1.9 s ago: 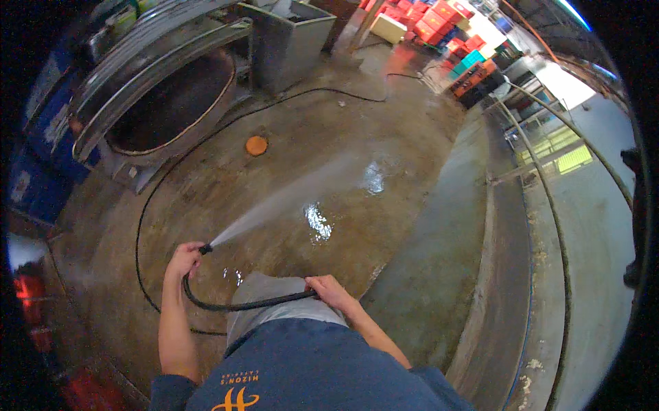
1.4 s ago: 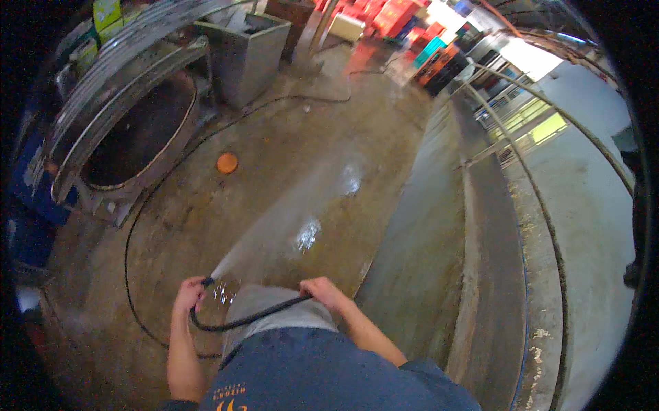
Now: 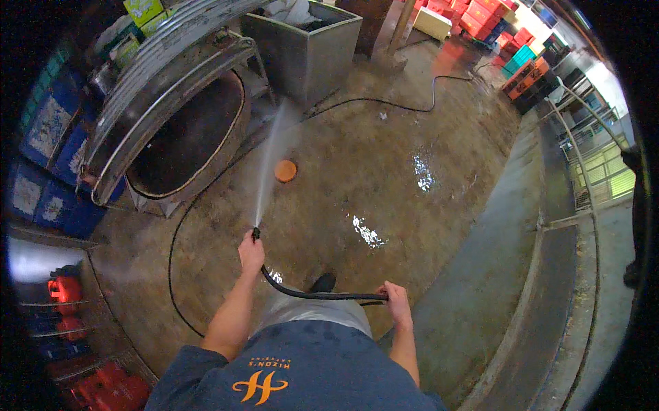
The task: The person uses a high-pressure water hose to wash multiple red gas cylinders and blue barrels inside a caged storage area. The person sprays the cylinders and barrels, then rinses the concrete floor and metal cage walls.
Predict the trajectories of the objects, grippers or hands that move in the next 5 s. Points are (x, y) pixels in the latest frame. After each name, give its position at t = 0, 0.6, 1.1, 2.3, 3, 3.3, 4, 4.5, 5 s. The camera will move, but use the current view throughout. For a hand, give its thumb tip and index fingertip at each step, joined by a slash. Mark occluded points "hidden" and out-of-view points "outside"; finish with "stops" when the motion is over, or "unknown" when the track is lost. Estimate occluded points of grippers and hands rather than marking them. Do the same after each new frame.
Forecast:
black water hose with spray nozzle: (305, 295) (305, 252) (296, 198) (306, 193) (308, 206) (312, 212) (305, 261) (304, 278) (280, 281)
left hand: (256, 241)/(253, 232) (271, 193)/(272, 185) (276, 153)/(283, 148) (296, 132)/(301, 128) (309, 158)/(315, 158) (320, 157)/(326, 156) (315, 196)/(318, 195) (319, 195)/(324, 186) (302, 217)/(311, 213)
right hand: (387, 282)/(379, 292) (378, 250)/(369, 261) (367, 202)/(361, 217) (371, 211)/(363, 224) (380, 234)/(370, 244) (384, 248)/(374, 256) (366, 286)/(359, 291) (355, 311)/(348, 316) (347, 323)/(339, 326)

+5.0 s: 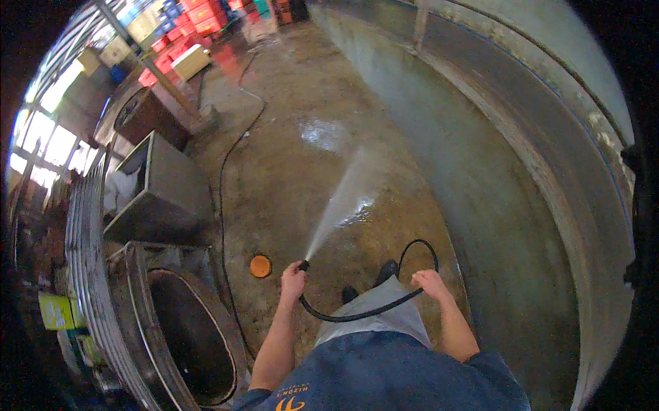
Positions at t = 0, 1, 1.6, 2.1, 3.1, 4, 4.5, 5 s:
black water hose with spray nozzle: (350, 319) (373, 272) (374, 267) (385, 230) (384, 161) (345, 163) (287, 162) (274, 146)
left hand: (303, 275)/(304, 265) (331, 219)/(327, 212) (319, 219)/(312, 214) (348, 186)/(347, 183) (331, 142)/(325, 143) (285, 194)/(278, 197) (250, 199)/(252, 199) (250, 192)/(251, 194)
right hand: (415, 277)/(416, 285) (439, 251)/(437, 260) (440, 242)/(438, 251) (448, 215)/(445, 225) (433, 147)/(433, 156) (371, 107)/(372, 113) (314, 109)/(318, 115) (270, 94)/(272, 98)

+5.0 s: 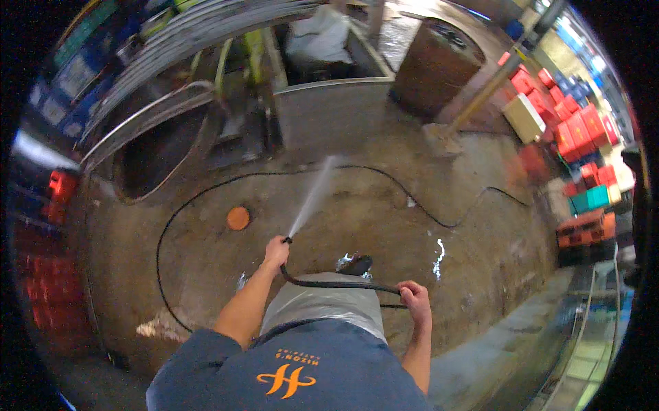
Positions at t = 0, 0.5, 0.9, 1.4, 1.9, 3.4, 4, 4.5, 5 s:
black water hose with spray nozzle: (327, 285) (376, 246) (387, 190) (407, 135) (390, 176) (366, 245) (347, 251) (336, 257) (349, 260)
left hand: (287, 243)/(288, 241) (337, 203)/(337, 198) (372, 133)/(371, 135) (401, 94)/(398, 97) (378, 138)/(376, 142) (376, 175)/(378, 172) (353, 184)/(353, 180) (368, 206)/(372, 204) (397, 213)/(401, 208)
right hand: (402, 290)/(397, 289) (441, 255)/(437, 255) (440, 225)/(432, 228) (443, 182)/(426, 191) (436, 214)/(428, 219) (403, 286)/(398, 290) (398, 287)/(393, 291) (380, 311)/(376, 311) (378, 320)/(374, 320)

